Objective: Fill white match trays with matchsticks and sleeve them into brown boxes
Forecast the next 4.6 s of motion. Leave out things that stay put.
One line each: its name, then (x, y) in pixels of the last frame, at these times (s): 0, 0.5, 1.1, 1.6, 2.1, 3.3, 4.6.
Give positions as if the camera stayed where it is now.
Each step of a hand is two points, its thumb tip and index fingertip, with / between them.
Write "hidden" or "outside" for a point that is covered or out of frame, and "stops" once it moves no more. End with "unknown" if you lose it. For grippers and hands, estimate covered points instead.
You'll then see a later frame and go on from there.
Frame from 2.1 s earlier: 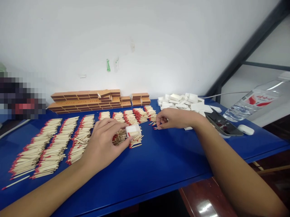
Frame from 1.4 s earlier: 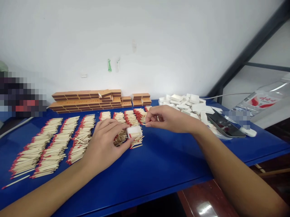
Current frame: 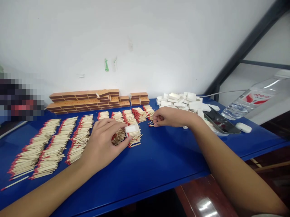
red-tipped matchstick: (152, 125) (133, 131) hidden hidden hidden hidden hidden
red-tipped matchstick: hidden hidden hidden (152, 123) (143, 122) hidden hidden
right hand: (156, 125)/(158, 126) (137, 130)/(139, 131) (149, 128)/(150, 130) (156, 123)/(155, 123) (146, 122)/(147, 123) (148, 123)/(150, 125) (147, 121)/(147, 124)

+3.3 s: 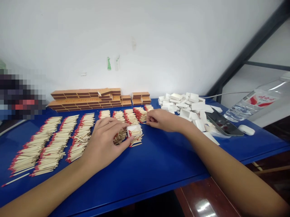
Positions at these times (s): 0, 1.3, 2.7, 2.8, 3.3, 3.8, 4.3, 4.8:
red-tipped matchstick: hidden hidden hidden hidden hidden (143, 124) (143, 124) (137, 127)
right hand: (149, 124)/(152, 125) (149, 121)/(148, 124) (149, 120)/(144, 122) (148, 121)/(144, 122) (147, 120)/(144, 122) (149, 123)/(148, 125) (149, 123)/(149, 125) (142, 128)/(144, 130)

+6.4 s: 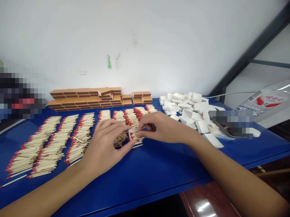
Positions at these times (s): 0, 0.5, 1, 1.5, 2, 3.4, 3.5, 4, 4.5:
red-tipped matchstick: hidden (144, 127) (147, 125) (147, 126) (147, 127) (134, 133) (135, 131) hidden hidden
right hand: (139, 135)/(143, 135) (146, 122)/(148, 125) (152, 125)/(153, 125) (151, 126)/(153, 127) (153, 127)/(154, 129) (138, 130)/(137, 132) (140, 130)/(139, 132) (150, 125)/(150, 128) (153, 127)/(153, 130)

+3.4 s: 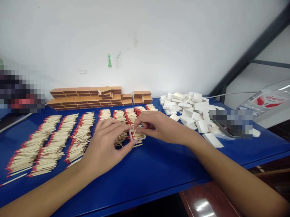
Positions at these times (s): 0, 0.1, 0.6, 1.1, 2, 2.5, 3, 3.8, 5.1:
red-tipped matchstick: hidden hidden hidden hidden (155, 118) (146, 119) hidden hidden hidden
right hand: (138, 130)/(137, 131) (140, 130)/(139, 132) (150, 125)/(150, 127) (153, 127)/(153, 130) (157, 119)/(162, 119) (151, 120)/(155, 123) (148, 116)/(152, 120) (152, 120)/(156, 121) (160, 123)/(161, 123)

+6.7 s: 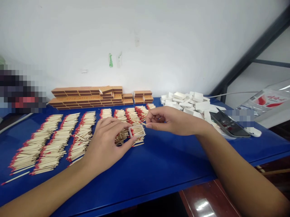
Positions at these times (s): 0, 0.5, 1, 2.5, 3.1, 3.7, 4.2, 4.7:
red-tipped matchstick: hidden hidden (154, 121) (138, 126) hidden hidden hidden hidden
right hand: (147, 126)/(153, 128) (148, 120)/(151, 122) (155, 123)/(165, 124) (143, 128)/(146, 128) (143, 128)/(146, 130) (143, 127)/(148, 128) (143, 126)/(147, 127) (142, 124)/(143, 120)

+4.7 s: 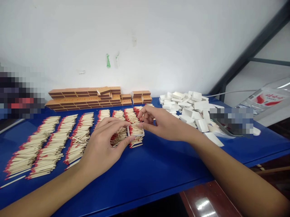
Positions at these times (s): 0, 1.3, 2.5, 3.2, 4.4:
right hand: (140, 125)/(141, 121) (137, 128)/(141, 127) (137, 132)/(135, 127) (140, 123)/(141, 121) (140, 125)/(143, 125)

